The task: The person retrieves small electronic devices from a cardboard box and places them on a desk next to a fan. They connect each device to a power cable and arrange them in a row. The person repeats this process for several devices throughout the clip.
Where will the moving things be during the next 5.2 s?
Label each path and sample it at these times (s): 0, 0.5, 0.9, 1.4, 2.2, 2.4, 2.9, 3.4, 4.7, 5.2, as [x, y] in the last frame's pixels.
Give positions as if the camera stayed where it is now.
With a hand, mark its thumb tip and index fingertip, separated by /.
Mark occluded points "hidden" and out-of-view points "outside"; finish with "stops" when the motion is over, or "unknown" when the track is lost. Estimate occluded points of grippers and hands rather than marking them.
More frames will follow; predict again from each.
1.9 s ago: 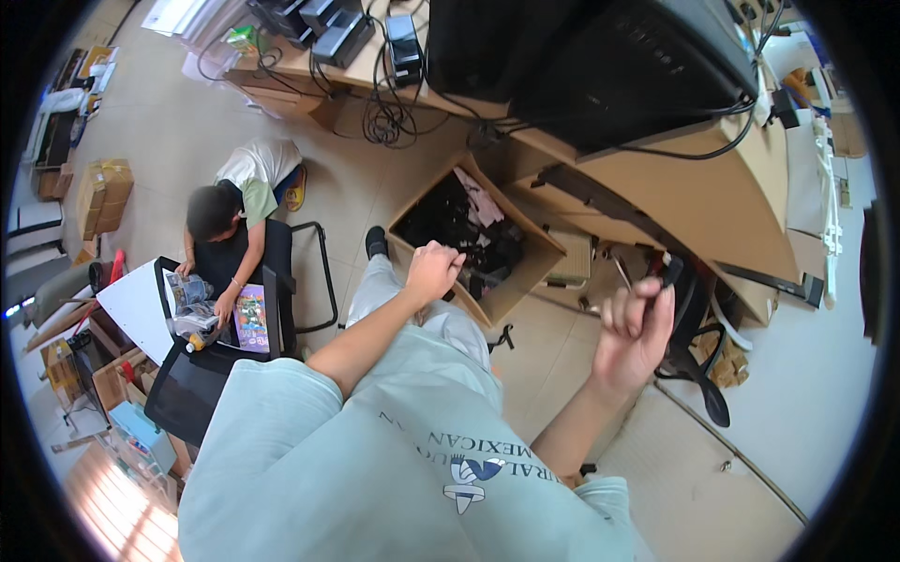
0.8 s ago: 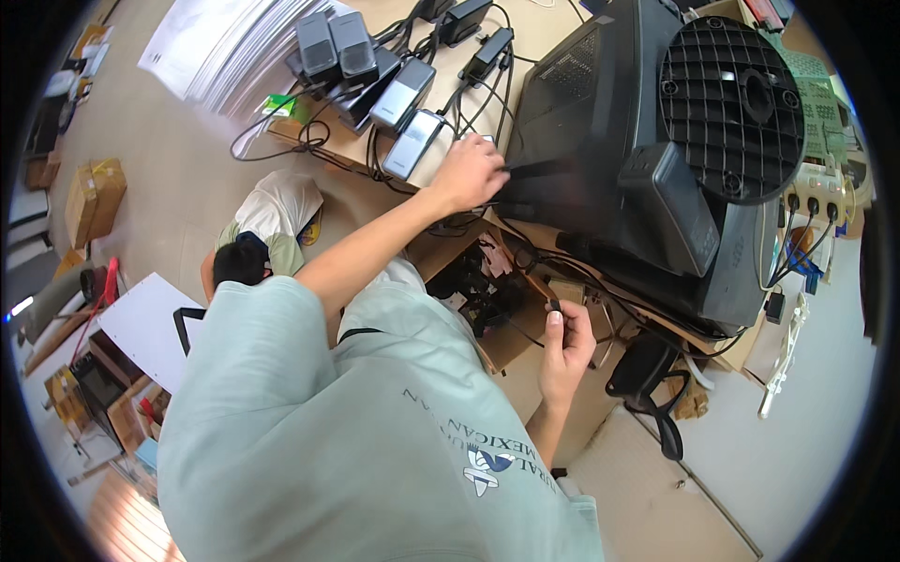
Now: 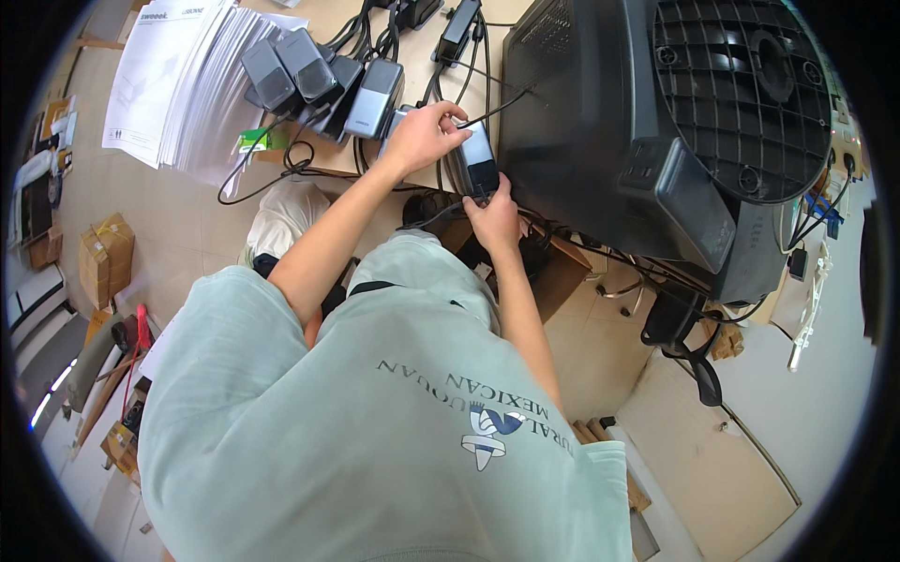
grey power bank: [686, 208] [686, 208] [670, 211] [515, 320] [523, 300] [520, 298] [533, 291] [453, 269] [401, 137] [398, 147]
black charging cable: [453, 209] [560, 262] [682, 327] [595, 369] [565, 335] [562, 329] [492, 362] [523, 260] [533, 202] [534, 254]
left hand: [469, 135]/[459, 120] [501, 187]/[492, 147] [641, 241]/[647, 165] [517, 406]/[549, 281] [550, 323]/[561, 282] [544, 323]/[557, 283] [530, 305]/[548, 273] [468, 288]/[472, 257] [406, 163]/[374, 149] [405, 169]/[362, 138]
right hand: [471, 199]/[501, 175] [548, 267]/[571, 242] [679, 338]/[680, 330] [605, 377]/[610, 368] [567, 334]/[569, 349] [560, 330]/[567, 348] [513, 321]/[560, 265] [504, 298]/[506, 251] [569, 258]/[560, 222] [602, 295]/[640, 271]

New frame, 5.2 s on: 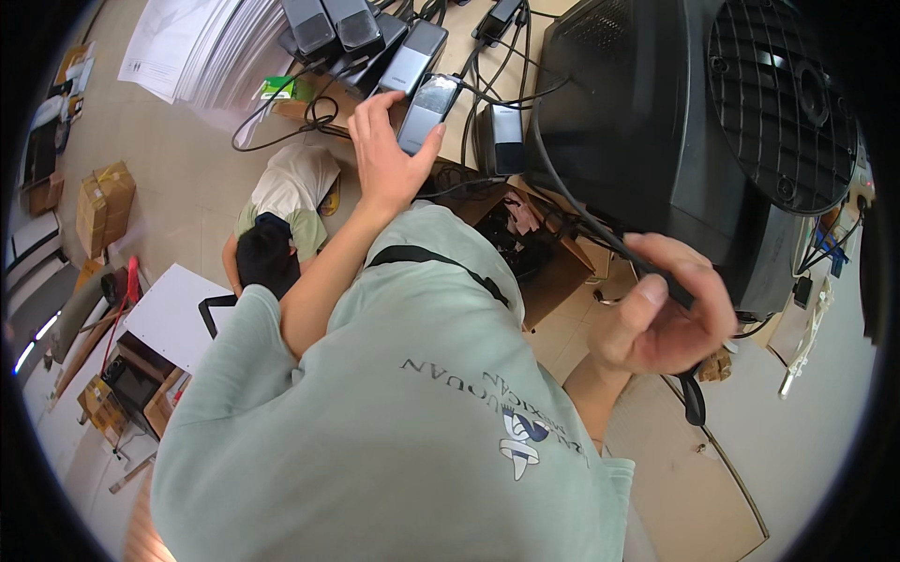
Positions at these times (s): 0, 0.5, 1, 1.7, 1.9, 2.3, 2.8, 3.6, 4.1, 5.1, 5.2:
black charging cable: [591, 222] [609, 48] [486, 64] [484, 79] [486, 107] [498, 117] [558, 87] [494, 99] [500, 117] [488, 111] [488, 112]
left hand: [440, 133]/[400, 95] [476, 108]/[486, 95] [450, 52]/[463, 41] outside outside outside outside [489, 5]/[493, 3] outside [521, 11]/[515, 15] [519, 10]/[514, 15]
right hand: [654, 273]/[694, 252] [703, 62]/[701, 40] [501, 20]/[509, 25] [502, 47]/[508, 53] [496, 50]/[493, 59] [501, 44]/[490, 52] [506, 34]/[512, 35] [504, 19]/[509, 16] [498, 45]/[502, 45] stops

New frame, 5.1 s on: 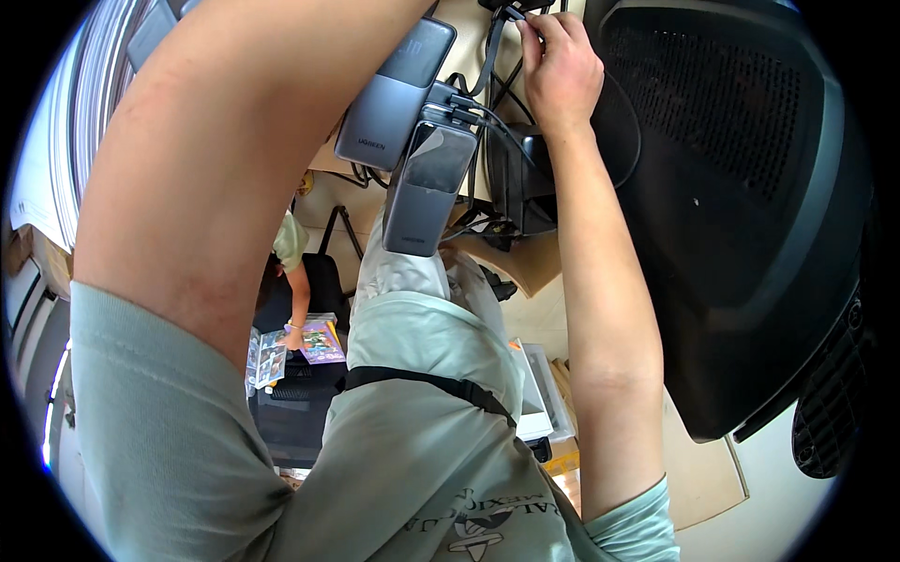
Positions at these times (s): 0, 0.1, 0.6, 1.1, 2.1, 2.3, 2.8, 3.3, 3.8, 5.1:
black charging cable: [517, 146] [518, 147] [518, 146] [520, 150] [633, 248] stops
grey power bank: [529, 176] [529, 176] [529, 176] [529, 176] [530, 153] [523, 144] [505, 145] [510, 179] [493, 257] [427, 130]
black multi-port charger: [513, 4] [513, 5] hidden hidden outside stops
left hand: outside outside outside outside [520, 205]/[500, 176] [529, 184]/[488, 154] [532, 179]/[474, 147] [524, 222]/[481, 180] [511, 305]/[466, 238] [425, 80]/[383, 40]
right hand: [520, 24]/[530, 22] [519, 27]/[530, 21] [530, 25]/[539, 26] [523, 15]/[552, 20] [545, 193]/[546, 176] [533, 182]/[527, 165] [520, 176]/[509, 155] [519, 225]/[520, 189] [507, 313]/[518, 268] [440, 175]/[470, 150]

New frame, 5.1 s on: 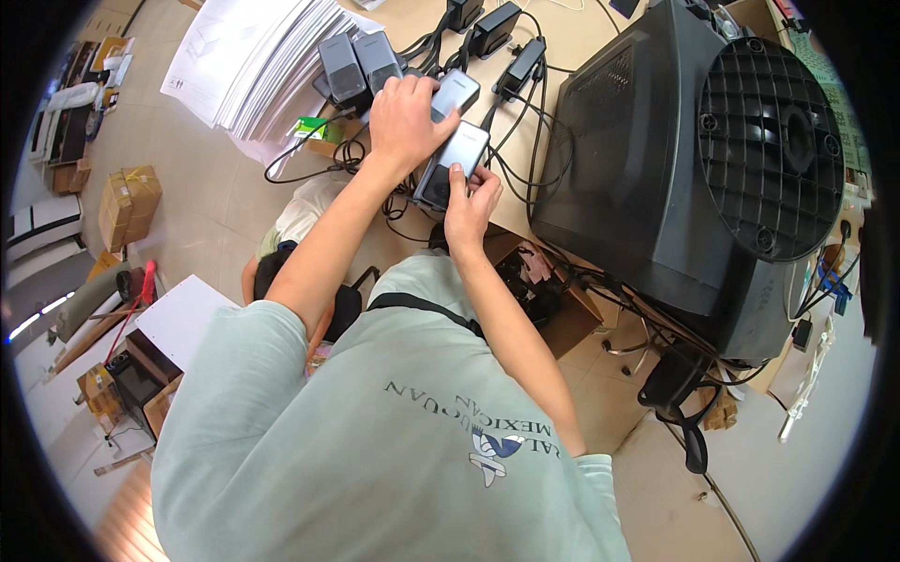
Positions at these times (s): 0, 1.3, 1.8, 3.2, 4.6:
black charging cable: [548, 180] [527, 176] [513, 181] [523, 144] [520, 132]
grey power bank: [453, 166] [455, 159] [433, 153] [422, 172] [430, 178]
black multi-port charger: [520, 67] [520, 67] [520, 67] [513, 67] [515, 40]
left hand: [448, 106]/[433, 85] [482, 161]/[487, 116] [437, 209]/[469, 176] [518, 56]/[500, 27] [439, 170]/[439, 148]
right hand: [452, 167]/[475, 169] [495, 184]/[539, 168] [501, 178]/[525, 170] [515, 137]/[532, 140] [466, 173]/[467, 172]

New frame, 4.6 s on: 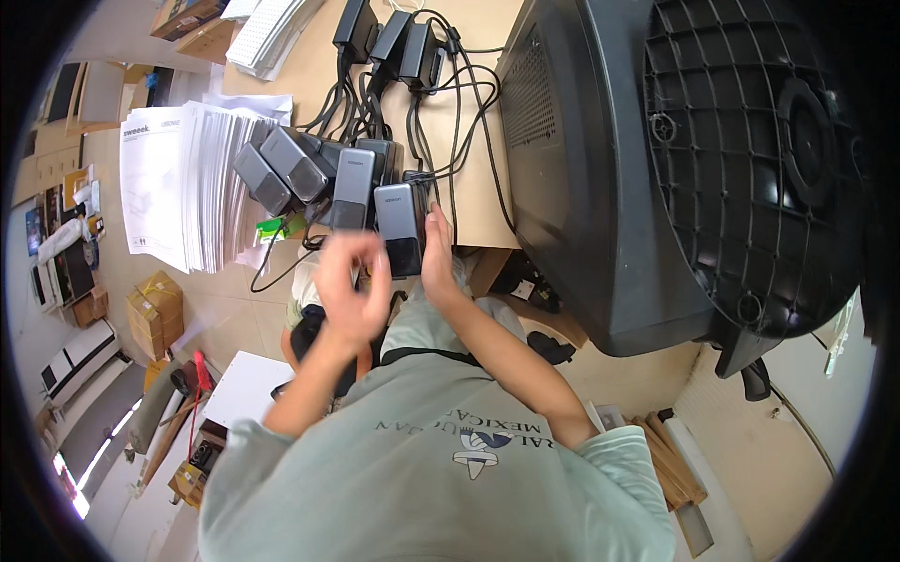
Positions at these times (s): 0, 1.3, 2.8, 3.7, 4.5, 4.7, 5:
grey power bank: [399, 229] [396, 207] hidden hidden hidden hidden hidden
open cardboard box: [527, 288] [527, 288] [560, 303] [546, 292] stops
grey power bank: hidden hidden hidden [528, 301] [544, 309] [554, 314] [550, 325]
black charging cable: hidden hidden hidden hidden [523, 266] [532, 262] [561, 272]
left hand: [385, 258]/[376, 239] [416, 254]/[430, 248] [477, 340]/[471, 326] [518, 302]/[516, 301] [519, 276]/[513, 274] [531, 276]/[524, 276] [556, 285]/[549, 295]
right hand: [429, 216]/[434, 205] [456, 181]/[474, 152] [568, 327]/[563, 325] [531, 311]/[542, 302] [547, 312]/[553, 314] [558, 319]/[557, 325] [559, 331]/[550, 332]

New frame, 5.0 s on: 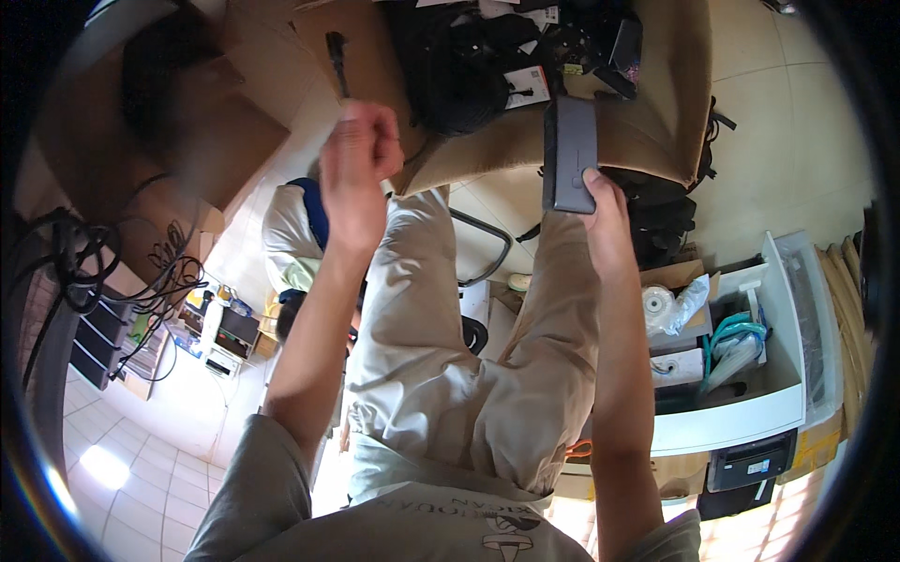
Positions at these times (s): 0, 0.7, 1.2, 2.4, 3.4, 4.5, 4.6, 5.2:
grey power bank: [571, 155] [582, 246] outside [189, 513] outside hidden hidden hidden
black charging cable: [339, 63] outside hidden [154, 525] hidden hidden hidden hidden
left hand: [348, 108]/[391, 131] outside unknown
right hand: [588, 166]/[572, 175] [593, 286]/[570, 281] outside [151, 522]/[166, 517] unknown

